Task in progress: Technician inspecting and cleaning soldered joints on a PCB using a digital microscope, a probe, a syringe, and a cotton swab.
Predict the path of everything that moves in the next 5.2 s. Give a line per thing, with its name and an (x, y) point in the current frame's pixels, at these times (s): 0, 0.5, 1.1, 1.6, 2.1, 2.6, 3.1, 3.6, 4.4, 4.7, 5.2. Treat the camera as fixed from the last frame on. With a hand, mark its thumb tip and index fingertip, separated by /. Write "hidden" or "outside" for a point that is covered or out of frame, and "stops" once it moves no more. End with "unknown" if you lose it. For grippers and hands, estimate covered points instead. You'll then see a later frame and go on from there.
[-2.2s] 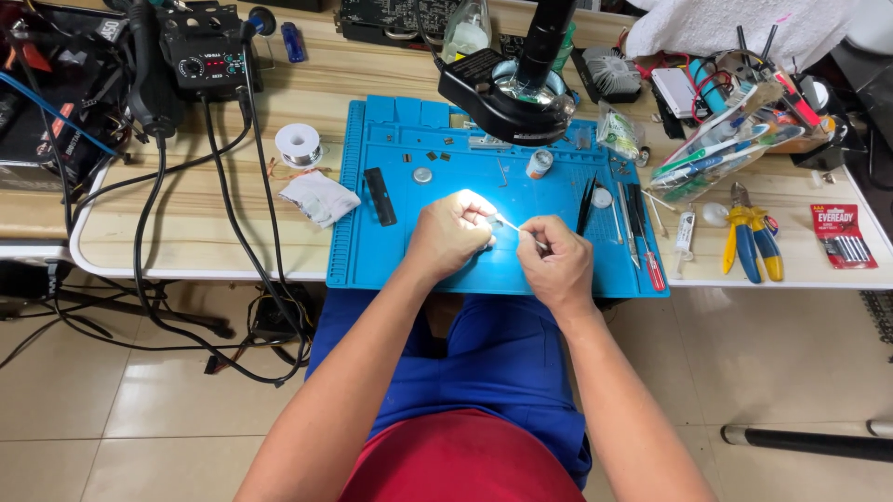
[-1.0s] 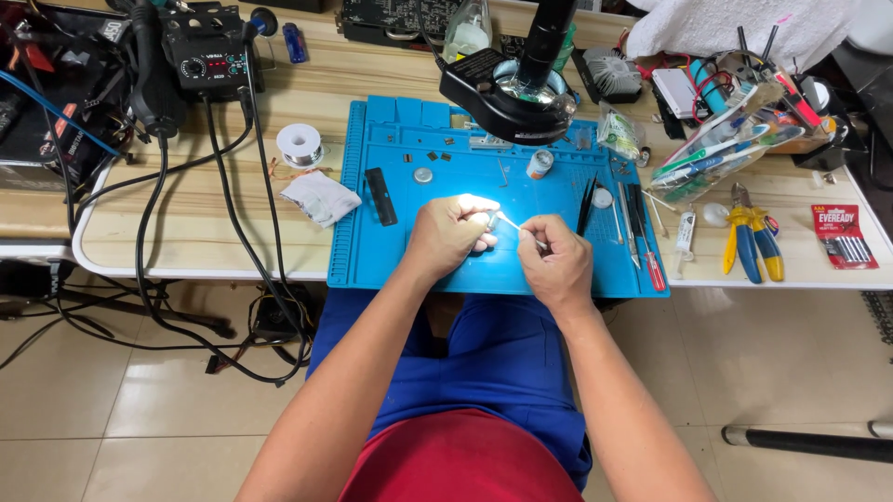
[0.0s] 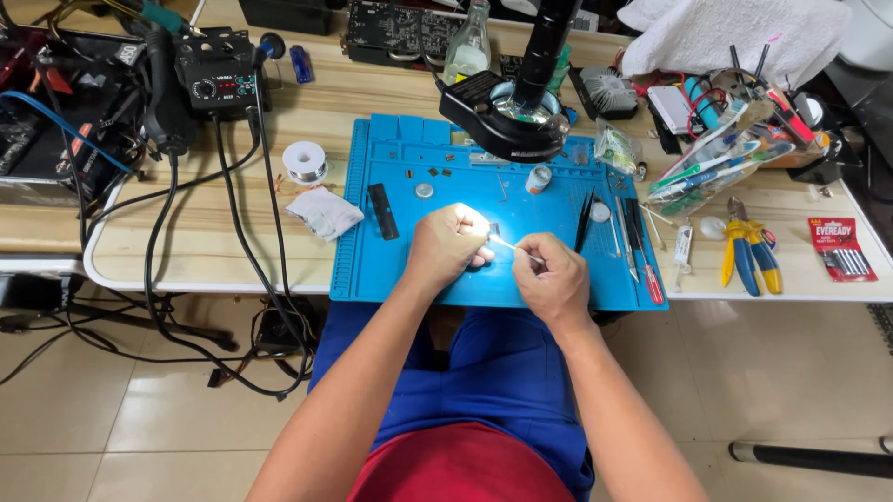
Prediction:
white cotton swab: (515, 248) (524, 246) (511, 249) (520, 243) (524, 246) (525, 248) (532, 236) (517, 247) stops
left hand: (482, 236)/(488, 235) (478, 240)/(486, 238) (480, 244)/(493, 234) (482, 246)/(495, 235) (478, 245)/(493, 229) (479, 244)/(493, 229) (486, 243)/(492, 238) (486, 245)/(493, 234) (480, 232)/(482, 212) stops
right hand: (522, 251)/(521, 254) (529, 250)/(529, 252) (523, 251)/(521, 258) (526, 245)/(525, 248) (531, 249)/(530, 252) (534, 253)/(533, 257) (513, 248)/(515, 233) (504, 244)/(503, 246) (518, 250)/(518, 251) stops

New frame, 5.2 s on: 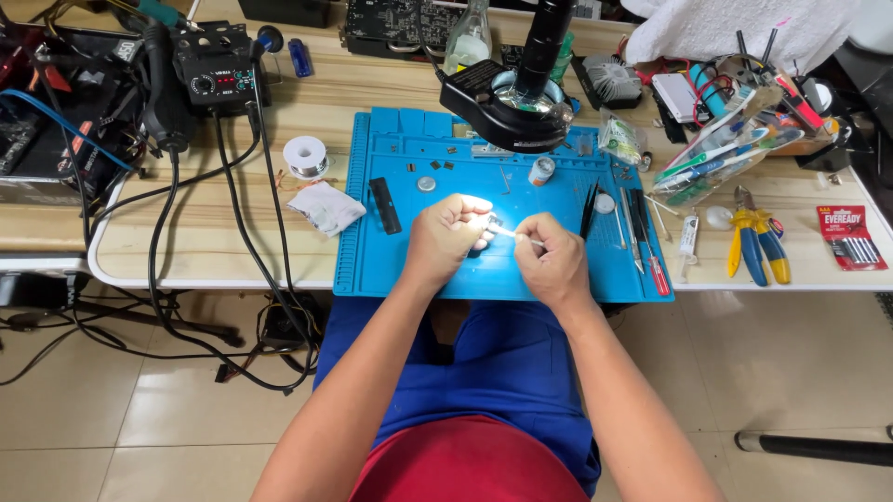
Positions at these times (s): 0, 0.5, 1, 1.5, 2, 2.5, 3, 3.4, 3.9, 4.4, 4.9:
white cotton swab: (516, 236) (525, 230) (512, 241) (519, 229) (515, 233) (516, 233) (512, 235) (521, 226) (519, 230) (530, 226) (532, 220)
left hand: (482, 223)/(489, 209) (489, 230)/(494, 213) (496, 238)/(502, 219) (479, 224)/(488, 210) (472, 225)/(489, 210) (480, 225)/(492, 211) (486, 233)/(493, 209) (484, 233)/(492, 211) (483, 232)/(491, 211) (482, 219)/(487, 213) (480, 213)/(480, 213)
right hand: (523, 238)/(521, 241) (533, 236)/(527, 235) (512, 245)/(519, 253) (524, 231)/(525, 238) (520, 235)/(524, 242) (521, 235)/(523, 241) (515, 237)/(517, 240) (527, 230)/(527, 236) (526, 235)/(524, 239) (536, 227)/(534, 231) (535, 220)/(533, 224)

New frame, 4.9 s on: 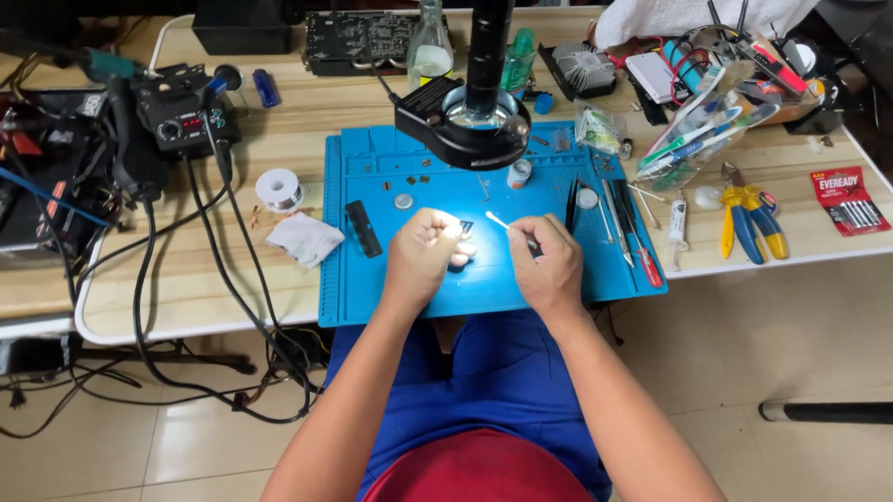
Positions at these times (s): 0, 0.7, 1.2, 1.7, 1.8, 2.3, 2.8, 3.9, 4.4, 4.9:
white cotton swab: (511, 229) (500, 244) (487, 261) (492, 253) (501, 252) (493, 254) (500, 248) (570, 230) stops
black square chip: (465, 227) (457, 242) (456, 251) (454, 250) (453, 248) (456, 249) (461, 245) hidden hidden hidden
left hand: (457, 228)/(458, 228) (460, 252)/(457, 231) (463, 259)/(452, 195) (463, 257)/(452, 196) (459, 258)/(448, 197) (465, 254)/(470, 238) (468, 261)/(463, 236) (458, 173)/(455, 177) (433, 165)/(428, 172) (408, 164)/(406, 155)
right hand: (513, 229)/(512, 233) (501, 240)/(502, 248) (484, 252)/(485, 261) (493, 249)/(496, 254) (502, 248)/(506, 255) (494, 253)/(499, 261) (501, 248)/(503, 255) (573, 230)/(572, 226) stops

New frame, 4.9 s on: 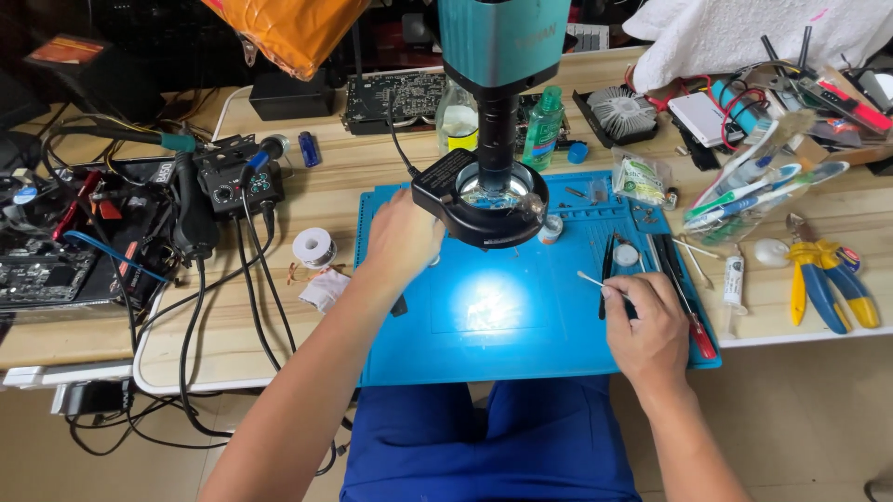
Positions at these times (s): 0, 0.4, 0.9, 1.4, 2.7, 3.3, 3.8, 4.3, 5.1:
tiny flat electronic component: hidden hidden hidden (491, 305) (422, 296) (491, 320) (498, 306) stops
left hand: (438, 219)/(436, 209) (452, 227)/(441, 217) (466, 228)/(456, 223) (474, 297)/(478, 309) (408, 298)/(411, 306) (484, 325)/(476, 328) (444, 356)/(431, 385) (436, 439)/(395, 390) (440, 374)/(429, 334)
right hand: (610, 288)/(609, 285) (608, 290)/(607, 286) (605, 288)/(605, 283) (610, 287)/(605, 273) (448, 452)/(429, 378) (520, 472)/(521, 478) (542, 448)/(544, 437) (521, 409)/(541, 363) (531, 400)/(557, 361)

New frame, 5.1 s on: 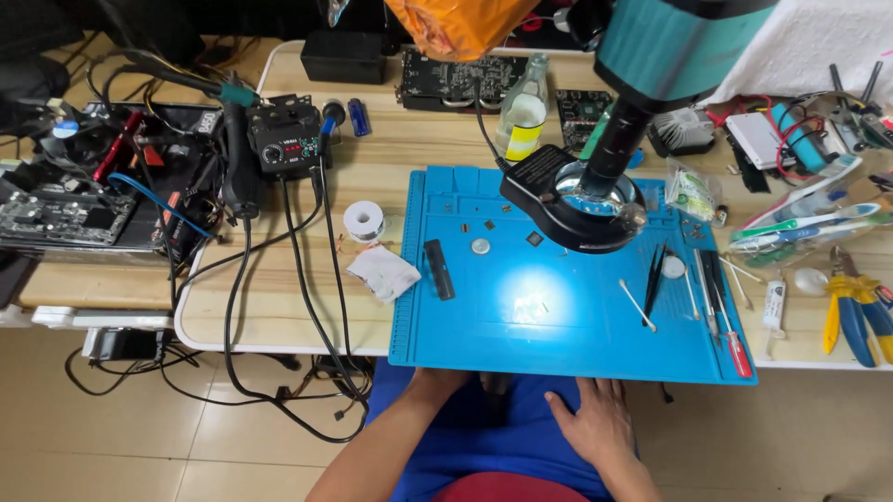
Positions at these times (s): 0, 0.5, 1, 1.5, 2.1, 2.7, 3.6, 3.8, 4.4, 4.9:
small white syringe: (773, 311) (773, 311) (773, 311) (773, 311) (773, 311) (773, 311) (773, 311) (773, 311) (800, 339) (610, 393)
left hand: (463, 360)/(456, 320) (427, 366)/(431, 338) (475, 351)/(482, 338) (486, 400)/(491, 394) (519, 437)/(507, 431) (553, 378)/(553, 375) (540, 314)/(555, 305) (546, 316)/(538, 311) (544, 318)/(553, 307) (546, 317)/(539, 315)
right hand: (550, 394)/(578, 360) (558, 386)/(584, 354) (578, 389)/(603, 361) (547, 388)/(568, 356) (568, 387)/(582, 361) (581, 417)/(598, 379) (770, 363)/(778, 309) (765, 359)/(765, 312) (796, 396)/(794, 352) (657, 452)/(632, 403)

